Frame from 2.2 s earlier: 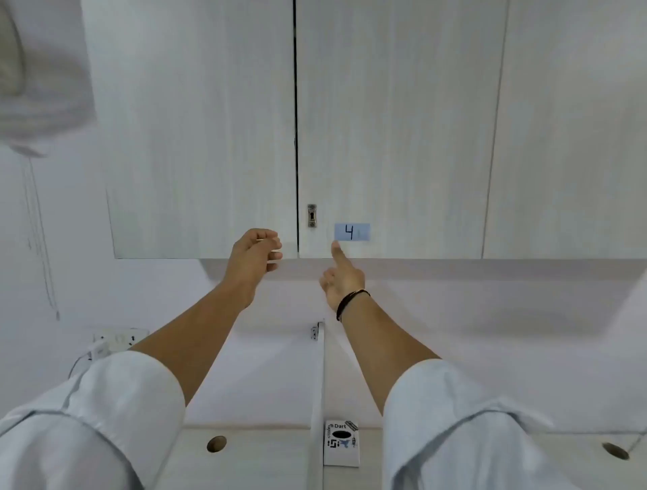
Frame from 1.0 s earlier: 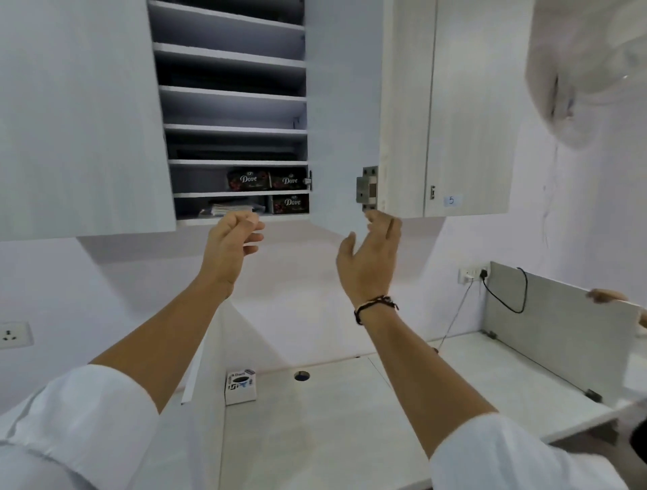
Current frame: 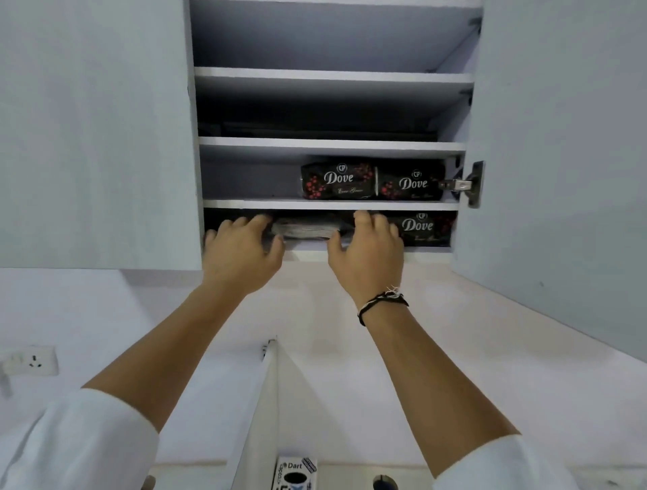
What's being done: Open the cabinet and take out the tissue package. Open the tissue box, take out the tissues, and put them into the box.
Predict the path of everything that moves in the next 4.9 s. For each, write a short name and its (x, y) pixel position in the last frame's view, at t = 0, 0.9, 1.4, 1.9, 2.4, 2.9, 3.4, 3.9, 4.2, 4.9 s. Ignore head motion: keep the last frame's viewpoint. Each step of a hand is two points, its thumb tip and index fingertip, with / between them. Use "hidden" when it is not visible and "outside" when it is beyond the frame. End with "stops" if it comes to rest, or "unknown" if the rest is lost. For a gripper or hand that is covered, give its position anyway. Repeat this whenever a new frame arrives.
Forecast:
black and clear Dove tissue package: (308, 227) (342, 454) outside outside outside outside outside outside outside outside
white tissue box with stickers: (295, 475) (295, 475) (295, 475) (293, 484) outside outside outside outside outside outside
left hand: (276, 236)/(266, 229) (316, 468)/(289, 467) outside outside outside outside outside outside outside outside
right hand: (340, 233)/(357, 227) (426, 477)/(434, 476) outside outside/(293, 480) outside outside outside outside outside outside

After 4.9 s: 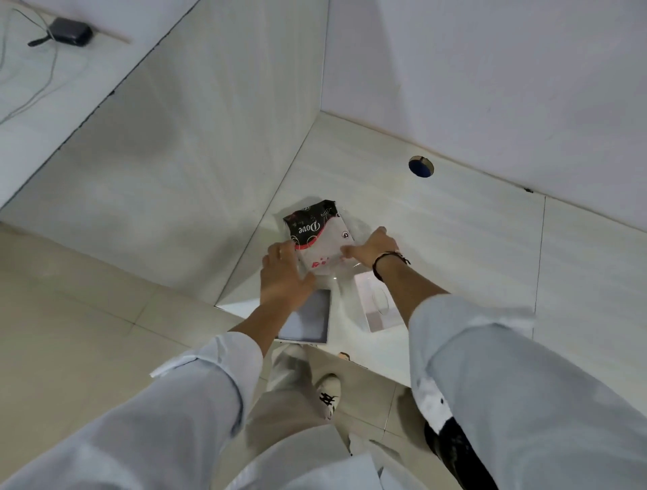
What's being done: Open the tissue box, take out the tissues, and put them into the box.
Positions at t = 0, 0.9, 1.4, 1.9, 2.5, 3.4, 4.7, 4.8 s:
black and clear Dove tissue package: (319, 238) (346, 254) (350, 259) (355, 260) (329, 264) (328, 241) (324, 225) (326, 220)
stack of white tissues: hidden hidden hidden hidden hidden (328, 243) (405, 242) (393, 246)
left hand: (312, 275)/(293, 248) (355, 238)/(332, 232) (330, 243)/(324, 247) (337, 246)/(331, 248) (313, 253)/(318, 258) (316, 235)/(325, 233) (317, 234)/(321, 233) (331, 231)/(324, 233)
right hand: (341, 251)/(371, 244) (363, 242)/(369, 225) (373, 262)/(364, 266) (354, 255)/(371, 269) (359, 273)/(349, 253) (326, 270)/(317, 250) (412, 252)/(407, 230) (401, 253)/(395, 233)

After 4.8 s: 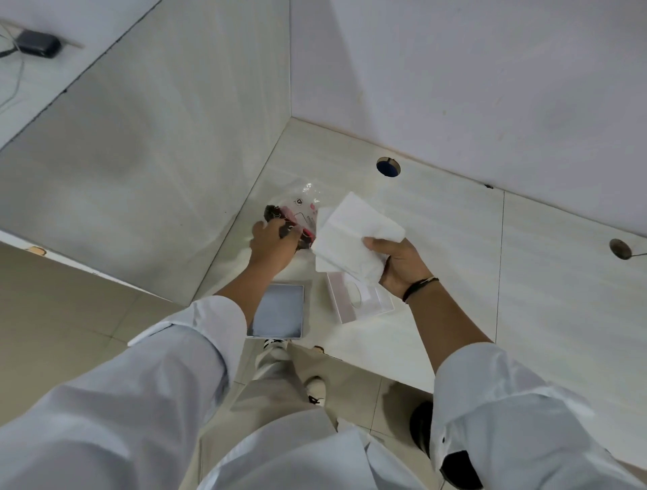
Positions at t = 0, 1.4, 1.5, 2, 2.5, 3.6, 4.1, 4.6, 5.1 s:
grey square tissue box base: (278, 310) (278, 310) (278, 310) (278, 310) (278, 310) (278, 310) (278, 310) (274, 292) (366, 284)
stack of white tissues: (357, 238) (352, 282) (355, 281) (365, 270) (355, 277) (356, 285) (354, 286) (354, 286) hidden
left hand: (299, 227)/(294, 230) (345, 286)/(330, 261) (344, 280)/(332, 260) (355, 285)/(341, 290) (340, 277)/(342, 262) (339, 291)/(350, 271) (328, 281)/(329, 255) (299, 288)/(290, 295) (335, 271)/(327, 266)
right hand: (363, 244)/(359, 227) (375, 278)/(372, 262) (377, 280)/(376, 263) (386, 282)/(393, 265) (380, 285)/(375, 263) (365, 295)/(371, 276) (367, 284)/(383, 257) (375, 267)/(390, 265) (382, 256)/(383, 250)

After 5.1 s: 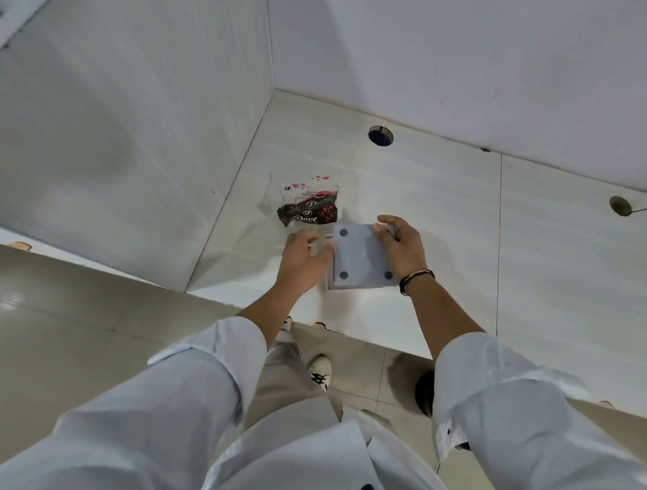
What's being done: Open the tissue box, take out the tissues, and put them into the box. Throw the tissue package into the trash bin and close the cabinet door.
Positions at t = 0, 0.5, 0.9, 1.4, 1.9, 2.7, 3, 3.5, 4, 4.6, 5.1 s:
black and clear Dove tissue package: (307, 202) (307, 202) (307, 202) (307, 202) (307, 202) (291, 280) (302, 394) outside (517, 468) (470, 418) outside
white tissue box with stickers: (358, 263) (349, 263) (346, 258) (355, 193) (306, 98) (304, 115) stops
grey square tissue box base: (363, 255) (351, 254) (348, 249) hidden hidden hidden hidden hidden hidden hidden hidden
left hand: (330, 245)/(323, 241) (326, 253)/(326, 249) (329, 249)/(330, 239) (340, 187)/(331, 180) (283, 115)/(288, 88) (286, 258)/(280, 250) (289, 344)/(290, 331) (370, 474)/(379, 442) (486, 436)/(487, 425) (458, 408)/(460, 401) (420, 429)/(430, 420)
right hand: (378, 226)/(379, 220) (362, 235)/(365, 232) (362, 225)/(369, 236) (369, 186)/(382, 183) (315, 90)/(324, 114) (330, 262)/(332, 257) (351, 351)/(358, 344) outside (514, 487)/(504, 482) (460, 436)/(466, 426) (440, 437)/(442, 422)

